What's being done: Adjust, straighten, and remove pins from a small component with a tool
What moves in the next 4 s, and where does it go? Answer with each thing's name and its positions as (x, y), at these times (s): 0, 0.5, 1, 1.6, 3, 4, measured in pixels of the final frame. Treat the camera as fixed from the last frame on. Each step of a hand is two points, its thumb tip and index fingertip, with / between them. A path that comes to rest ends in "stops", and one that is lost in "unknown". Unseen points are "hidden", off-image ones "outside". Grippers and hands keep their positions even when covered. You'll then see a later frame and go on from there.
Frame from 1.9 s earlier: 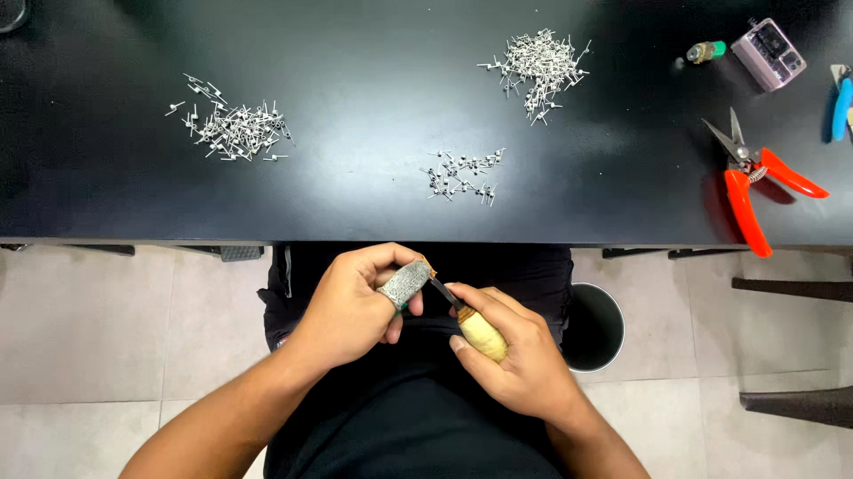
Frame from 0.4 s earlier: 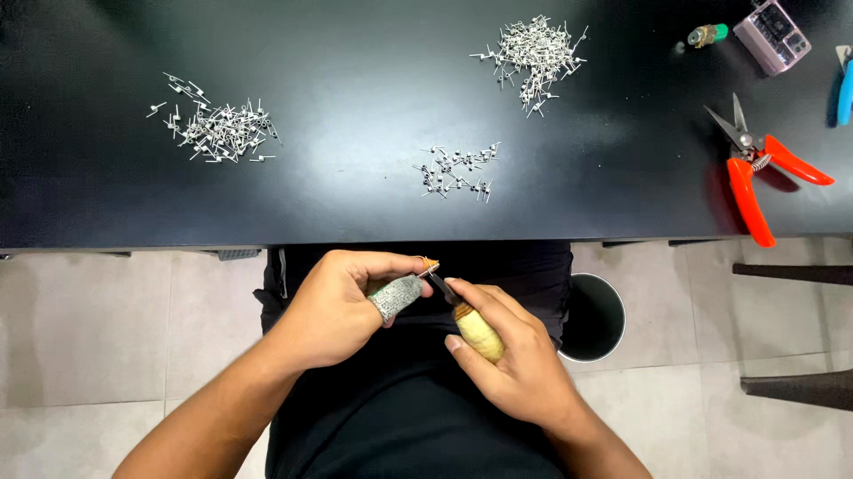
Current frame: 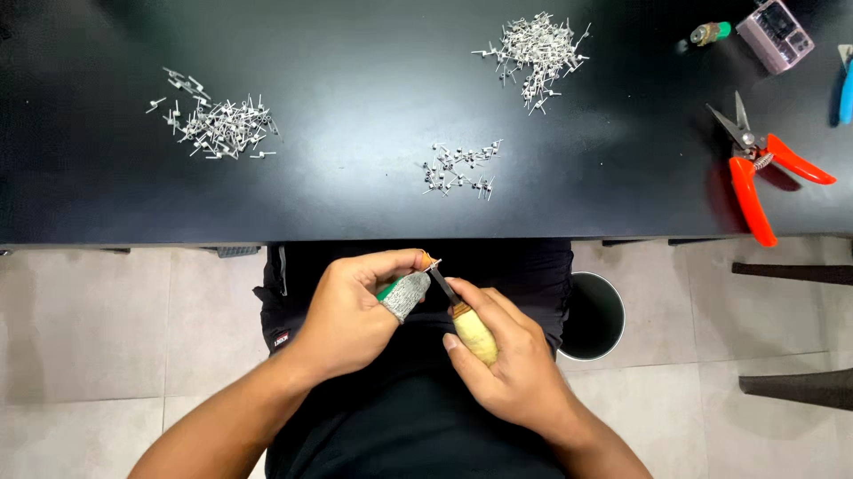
wooden-handled knife: (467, 323) (469, 324) (480, 320) (474, 325) (478, 323) (489, 374)
green-handled metal holding tool: (389, 290) (391, 287) (391, 291) hidden hidden (419, 382)
left hand: (426, 288)/(438, 271) (422, 285)/(439, 265) (422, 282)/(427, 259) (408, 291)/(432, 281) (427, 283)/(424, 271) (415, 394)/(407, 396)
right hand: (450, 338)/(450, 282) (452, 338)/(453, 282) (460, 336)/(457, 279) (457, 341)/(456, 281) (482, 324)/(469, 281) (495, 373)/(474, 365)

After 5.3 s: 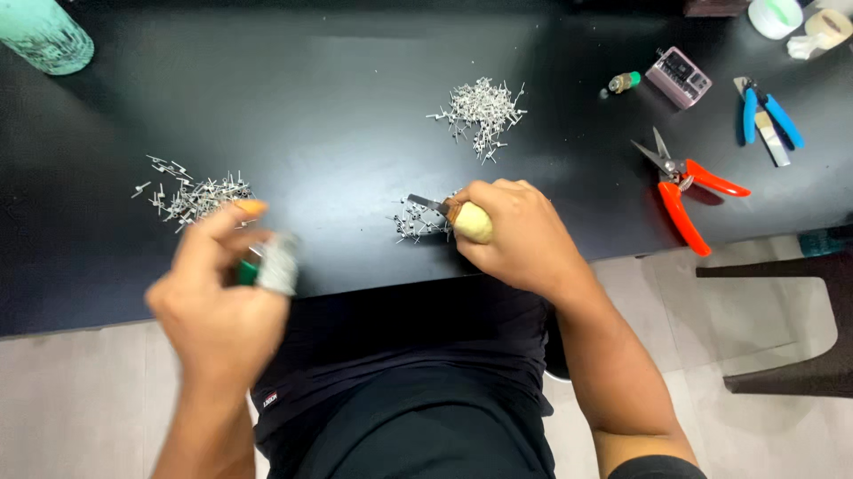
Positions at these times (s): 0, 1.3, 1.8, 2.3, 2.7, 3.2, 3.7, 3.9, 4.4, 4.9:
wooden-handled knife: (460, 216) (460, 347) (455, 351) (454, 350) (454, 358) (451, 356) (454, 354) (453, 355) (458, 354) (457, 360)
green-handled metal holding tool: (249, 269) (373, 330) (376, 334) (373, 334) (371, 334) (368, 334) (378, 335) (377, 338) hidden hidden
left hand: (281, 232)/(255, 204) (411, 321)/(415, 294) (410, 328)/(420, 298) (388, 308)/(408, 290) (393, 323)/(409, 303) (397, 330)/(415, 305) (400, 332)/(420, 314) (392, 334)/(413, 303) (384, 331)/(407, 316) (408, 322)/(413, 317)
right hand: (463, 231)/(457, 215) (442, 366)/(441, 307) (437, 367)/(434, 316) (440, 364)/(436, 311) (440, 371)/(435, 322) (438, 370)/(433, 319) (438, 371)/(433, 321) (438, 373)/(433, 323) (441, 371)/(436, 319) (442, 376)/(430, 327)

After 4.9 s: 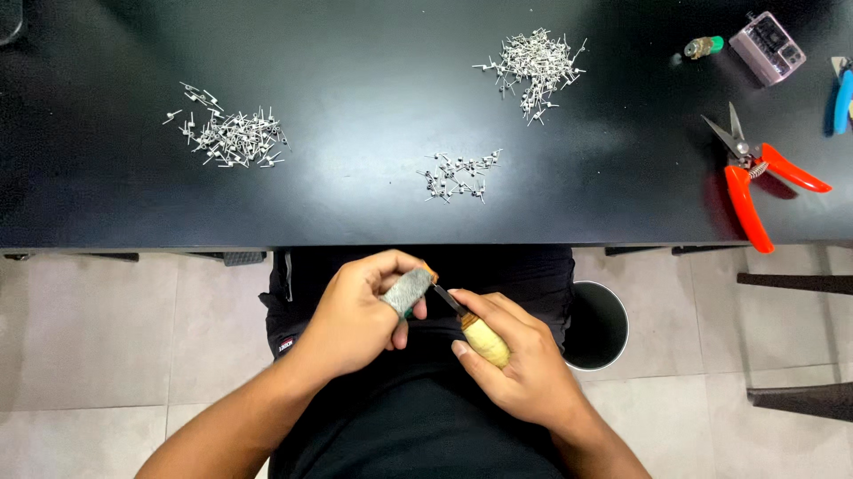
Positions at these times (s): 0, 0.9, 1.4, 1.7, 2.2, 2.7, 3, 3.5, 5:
wooden-handled knife: (476, 330) (480, 336) (470, 331) (468, 333) (468, 335) (470, 339) (469, 339) (477, 349) (544, 143)
green-handled metal holding tool: hidden hidden (389, 299) (393, 299) (391, 297) (392, 296) (392, 296) (387, 295) (399, 285)
left hand: (429, 285)/(434, 280) (394, 303)/(432, 286) (424, 300)/(439, 280) (426, 299)/(437, 279) (417, 298)/(435, 276) (426, 303)/(441, 285) (417, 299)/(435, 278) (407, 300)/(430, 281) (415, 293)/(442, 257)
right hand: (457, 345)/(451, 293) (462, 352)/(462, 296) (452, 348)/(452, 293) (452, 348)/(452, 295) (452, 353)/(452, 299) (455, 352)/(456, 300) (453, 355)/(453, 300) (459, 366)/(453, 310) (498, 164)/(522, 142)

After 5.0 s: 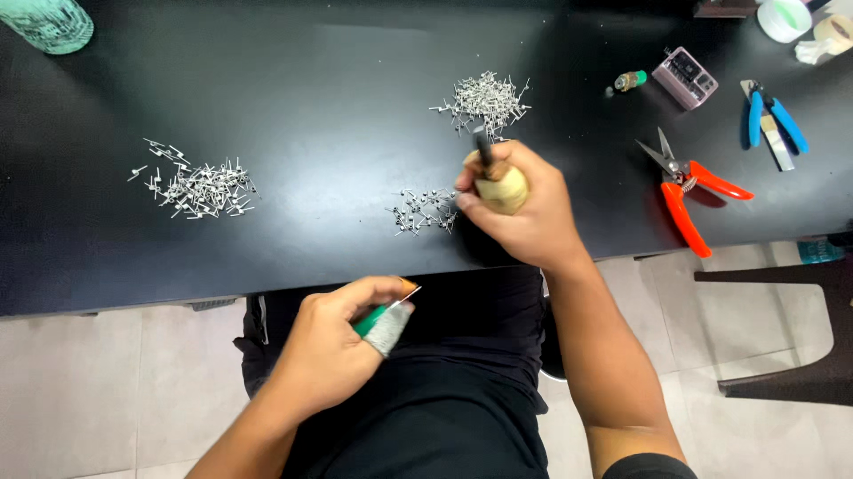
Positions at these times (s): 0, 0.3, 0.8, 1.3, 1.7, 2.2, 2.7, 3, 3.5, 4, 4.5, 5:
wooden-handled knife: (497, 177) (523, 262) (463, 318) (449, 346) (449, 344) (447, 341) (444, 341) (444, 343) (447, 349) (445, 348) (452, 345) (452, 354)
left hand: (391, 325)/(413, 287) (421, 318)/(433, 297) (412, 317)/(424, 294) (406, 315)/(414, 288) (407, 316)/(417, 289) (403, 306)/(415, 296) (387, 306)/(402, 287) (391, 310)/(412, 296) (383, 313)/(406, 291) (387, 322)/(410, 294) (379, 317)/(403, 303) (398, 317)/(405, 308)
right hand: (458, 197)/(477, 177) (471, 284)/(492, 253) (432, 343)/(451, 271) (431, 360)/(430, 310) (432, 357)/(432, 309) (433, 352)/(431, 305) (429, 354)/(429, 306) (430, 352)/(429, 306) (432, 365)/(429, 314) (429, 365)/(427, 313) (434, 362)/(431, 311) (435, 368)/(428, 319)

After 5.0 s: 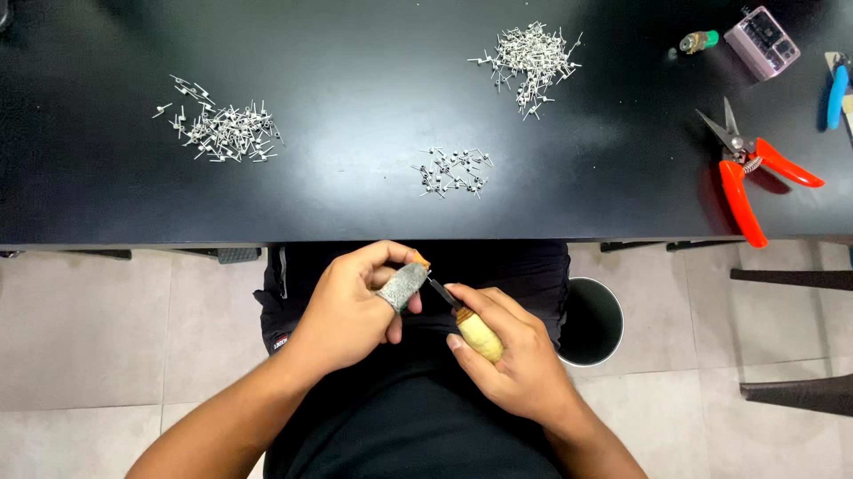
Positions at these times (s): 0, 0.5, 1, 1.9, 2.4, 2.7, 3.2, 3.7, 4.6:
green-handled metal holding tool: (391, 291) (392, 294) (386, 321) (387, 296) (383, 289) (387, 295) (383, 299) (384, 302) (388, 308)
small metal pinned component: (428, 277) (425, 287) (423, 295) (429, 275) (424, 268) (429, 275) (423, 271) (425, 273) hidden
left hand: (417, 282)/(426, 274) (424, 277)/(428, 274) (381, 309)/(431, 289) (415, 299)/(431, 274) (413, 291)/(427, 269) (412, 299)/(433, 279) (414, 298)/(423, 271) (386, 297)/(420, 284) (417, 290)/(415, 281)
right hand: (452, 338)/(449, 287) (453, 344)/(454, 291) (458, 355)/(458, 297) (444, 344)/(445, 291) (446, 346)/(448, 292) (444, 344)/(446, 290) (452, 342)/(450, 290) (451, 344)/(448, 290) (461, 328)/(451, 286)

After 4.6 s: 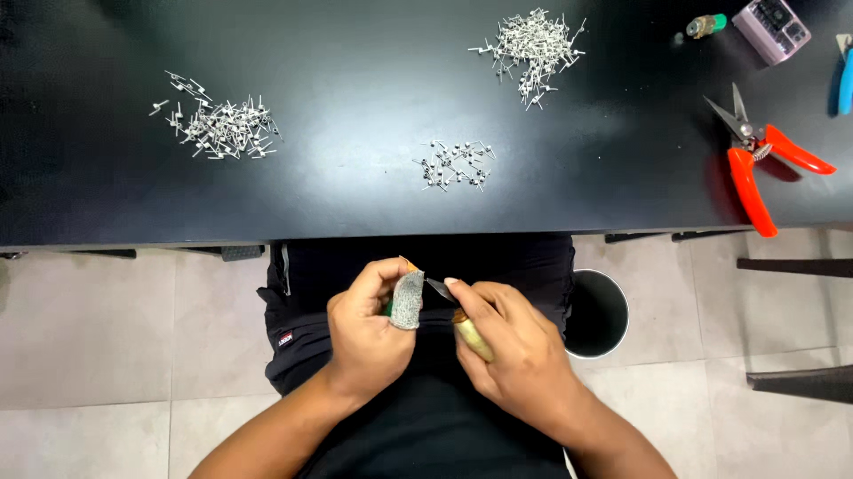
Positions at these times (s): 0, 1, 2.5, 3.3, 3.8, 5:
wooden-handled knife: (464, 322) (475, 368) (535, 150) (595, 209) (527, 277) (477, 309)
green-handled metal holding tool: (389, 306) (405, 389) (199, 148) hidden hidden hidden
left hand: (418, 287)/(416, 278) (402, 400)/(396, 405) (215, 139)/(193, 86) (439, 280)/(453, 259) (444, 288)/(467, 261) (406, 264)/(433, 242)
right hand: (464, 325)/(453, 282) (481, 365)/(452, 372) (515, 170)/(519, 151) (536, 232)/(561, 189) (477, 285)/(503, 247) (461, 324)/(460, 268)

